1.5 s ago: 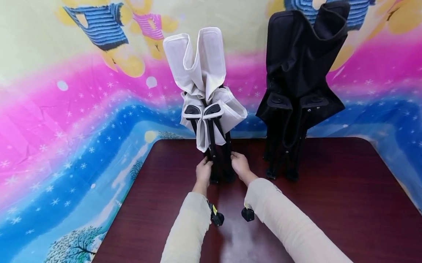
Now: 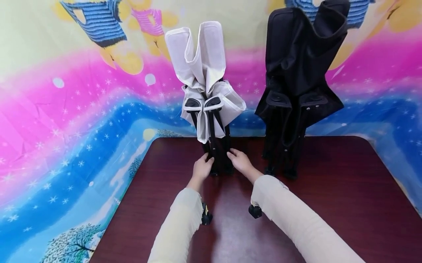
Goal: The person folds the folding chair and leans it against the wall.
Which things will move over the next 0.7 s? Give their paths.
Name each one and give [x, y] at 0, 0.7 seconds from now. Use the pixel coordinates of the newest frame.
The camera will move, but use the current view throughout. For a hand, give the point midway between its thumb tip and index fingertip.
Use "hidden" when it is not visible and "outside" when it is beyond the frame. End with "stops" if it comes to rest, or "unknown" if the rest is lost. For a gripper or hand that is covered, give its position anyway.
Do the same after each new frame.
left hand: [212, 155] [220, 160]
right hand: [232, 150] [240, 159]

